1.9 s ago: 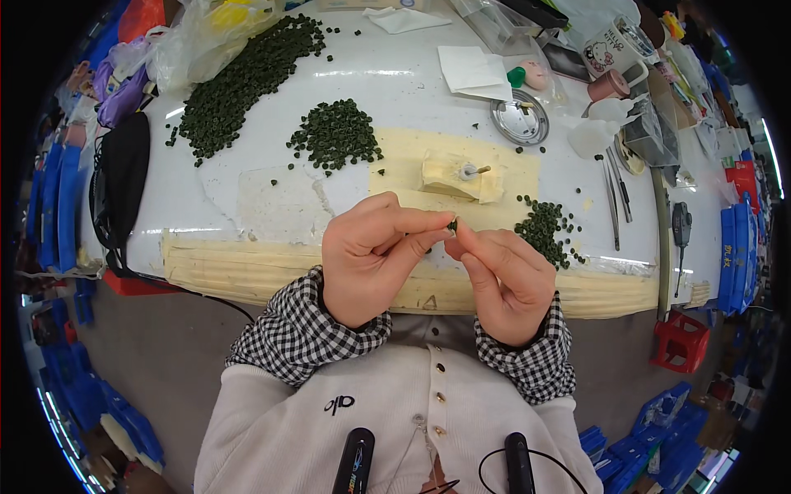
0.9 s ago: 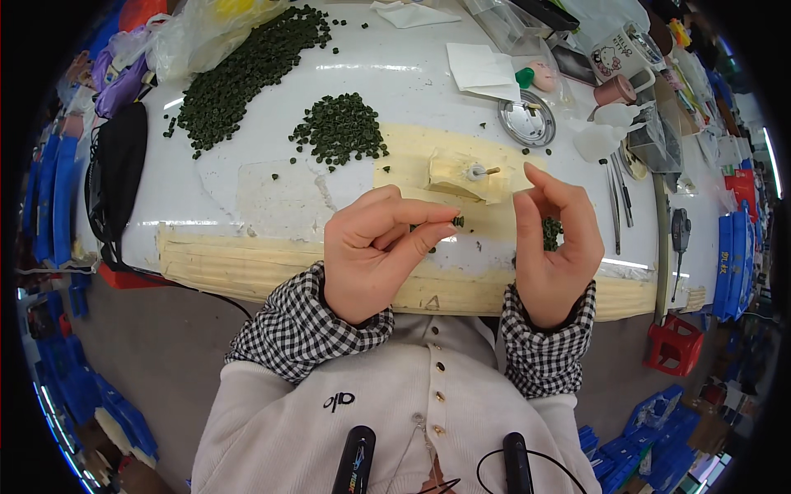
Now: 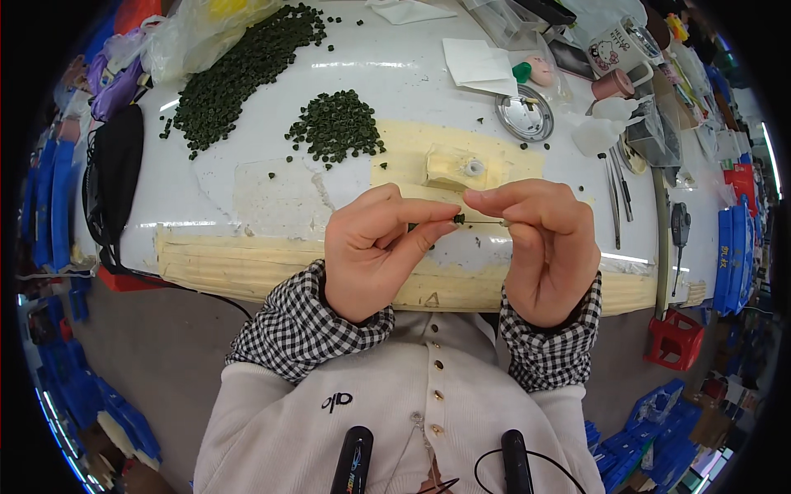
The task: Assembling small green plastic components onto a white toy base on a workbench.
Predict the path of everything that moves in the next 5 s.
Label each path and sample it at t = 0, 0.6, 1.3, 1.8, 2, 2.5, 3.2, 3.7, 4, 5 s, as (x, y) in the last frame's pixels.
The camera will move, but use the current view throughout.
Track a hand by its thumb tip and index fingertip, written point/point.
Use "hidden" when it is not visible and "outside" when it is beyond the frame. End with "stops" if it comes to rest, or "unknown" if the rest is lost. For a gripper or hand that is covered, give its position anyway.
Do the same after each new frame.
glue needle with tan handle: (493, 222) (500, 214) (485, 168) stops
small green plastic piece: hidden hidden hidden hidden hidden hidden hidden (503, 233) (486, 232) (462, 212)
left hand: (436, 232)/(444, 211) (436, 231)/(444, 209) (428, 222)/(436, 200) (434, 225)/(448, 203) (435, 229)/(445, 209) (400, 230)/(396, 217) (328, 172)/(366, 159) (381, 190)/(408, 166) (408, 196)/(438, 176) (420, 212)/(436, 189)
right hand: (492, 218)/(506, 208) (503, 206)/(516, 197) (498, 207)/(498, 182) (467, 247)/(465, 212) (468, 248)/(469, 216) (528, 200)/(531, 192) (524, 220)/(530, 206) (501, 244)/(498, 216) (485, 248)/(482, 220) (463, 227)/(462, 201)

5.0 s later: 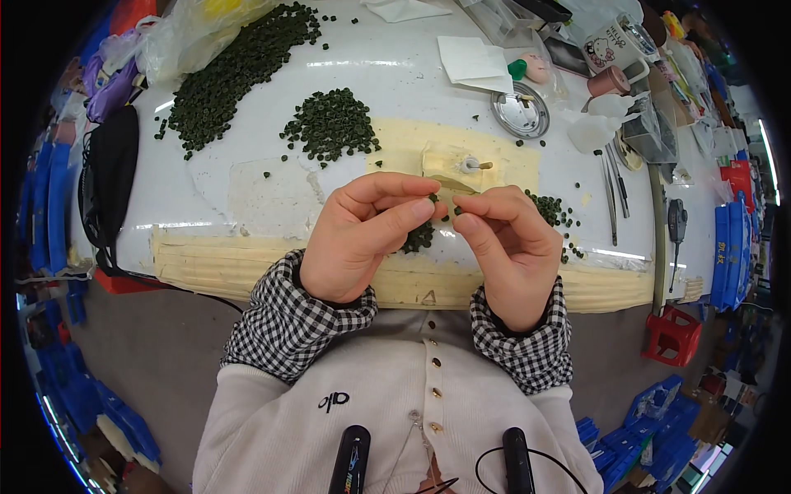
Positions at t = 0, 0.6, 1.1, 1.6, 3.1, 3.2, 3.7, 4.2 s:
small green plastic piece: (433, 198) (440, 210) (439, 210) (438, 202) (447, 213) (445, 213) (443, 213) (440, 209)
small green plastic piece: (459, 210) (450, 211) (444, 214) (443, 201) (449, 213) stops
left hand: (416, 210)/(432, 187) (431, 221)/(435, 201) (430, 221)/(434, 202) (421, 218)/(425, 192) (425, 224)/(440, 199) (424, 225)/(438, 198) (427, 223)/(435, 201) (423, 221)/(430, 198)

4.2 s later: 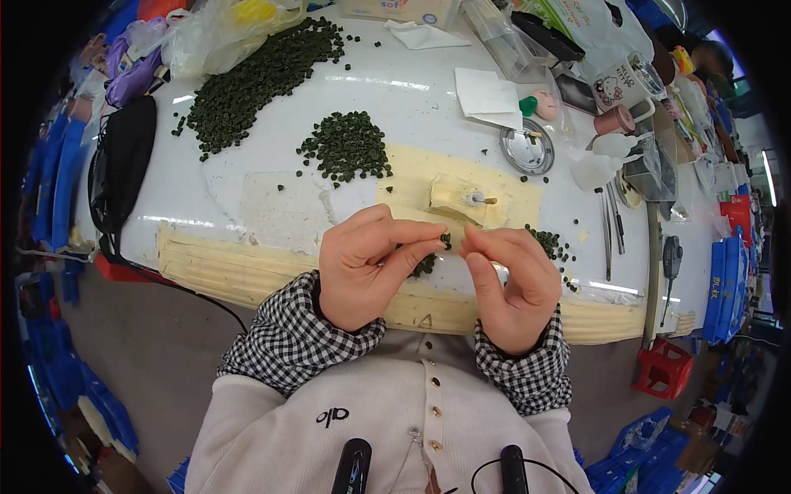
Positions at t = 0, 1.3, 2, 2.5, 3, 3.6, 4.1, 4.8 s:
glue needle with tan handle: (487, 200) (477, 235) (493, 190) (474, 190) stops
right hand: (469, 256)/(469, 230) (483, 228)/(481, 220) (510, 187)/(517, 183) (470, 257)/(466, 219) (448, 269)/(442, 232) (452, 267)/(447, 227) stops

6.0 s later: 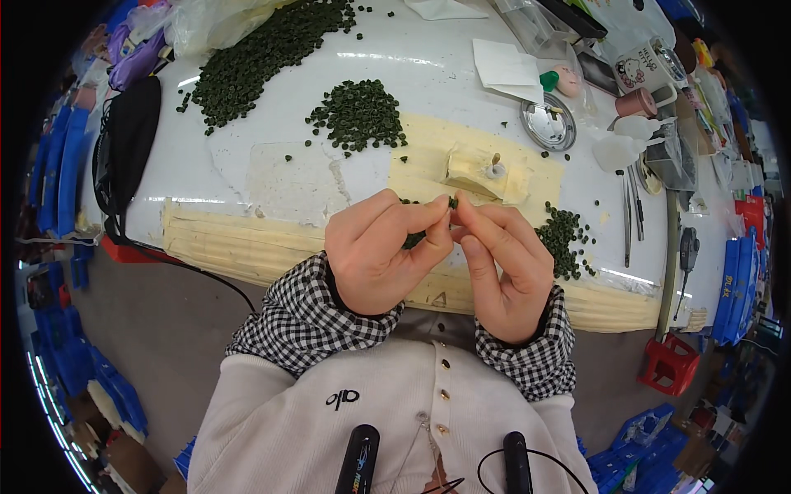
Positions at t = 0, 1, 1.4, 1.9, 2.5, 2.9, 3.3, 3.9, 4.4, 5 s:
small green plastic piece: hidden hidden hidden hidden (453, 191) (453, 193) (460, 202) (468, 216) (461, 201) (463, 199)
small green plastic piece: hidden hidden hidden hidden hidden (490, 215) (486, 214) (476, 214) (466, 200) (467, 199)
left hand: (435, 213)/(439, 200) (365, 185)/(381, 159) (339, 159)/(366, 139) (386, 174)/(422, 153) (432, 188)/(456, 171) (439, 195)/(466, 174) (447, 208)/(460, 193) (458, 228)/(466, 207) (449, 215)/(456, 193) (443, 212)/(451, 193)
right hand: (463, 238)/(461, 196) (547, 211)/(552, 211) (546, 211)/(552, 209) (543, 230)/(547, 211) (488, 223)/(487, 197) (486, 229)/(488, 204) (482, 226)/(486, 206) (480, 226)/(477, 203) (472, 232)/(467, 203) (472, 231)/(469, 200)

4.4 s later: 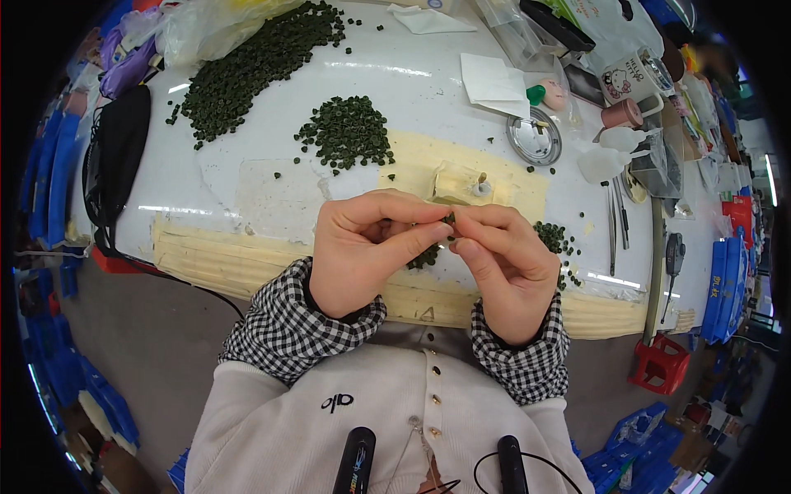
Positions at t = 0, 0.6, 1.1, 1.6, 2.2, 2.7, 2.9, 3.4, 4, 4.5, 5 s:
glue needle with tan handle: (482, 180) (482, 180) (482, 180) (482, 180) (481, 178) (490, 213) (485, 213) (488, 208) (488, 177) stops
right hand: (458, 249)/(454, 222) (458, 249)/(455, 219) (458, 252)/(452, 221) (472, 240)/(471, 210) (488, 184)/(498, 171) (511, 205)/(507, 192) (507, 204)/(498, 190) (524, 200)/(512, 185) (514, 183)/(519, 160) (459, 253)/(451, 216) (464, 252)/(457, 218)

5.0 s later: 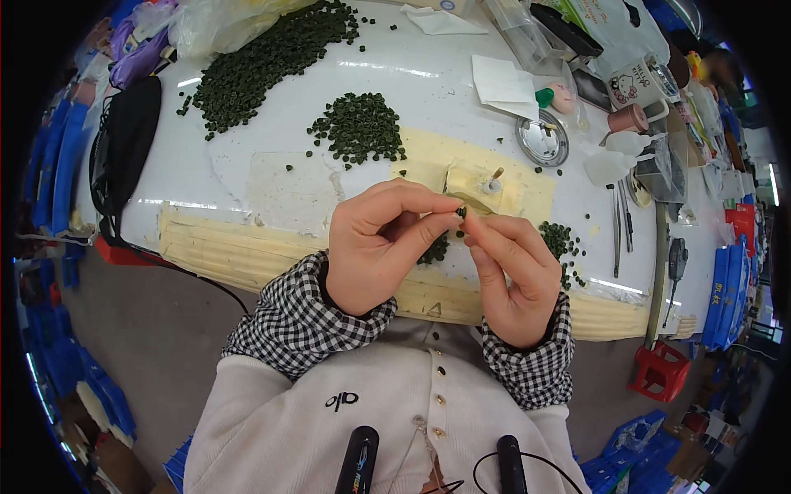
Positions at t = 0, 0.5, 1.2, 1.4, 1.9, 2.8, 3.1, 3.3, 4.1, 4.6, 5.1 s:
small green plastic piece: hidden hidden hidden hidden hidden hidden (400, 229) (451, 223) (474, 227) (482, 238) (483, 241)
small green plastic piece: hidden hidden hidden hidden hidden hidden hidden (497, 251) (505, 234) (491, 235) (486, 237)
left hand: (449, 223)/(454, 207) (404, 234)/(412, 209) unknown
right hand: (473, 248)/(468, 214) (510, 226)/(515, 199) (608, 248)/(608, 220) (598, 243)/(598, 219) (533, 248)/(540, 246) (533, 250)/(539, 239) (507, 259)/(512, 244) (492, 264)/(497, 239) (503, 248)/(499, 221) (494, 241)/(485, 224) (487, 238)/(487, 225)

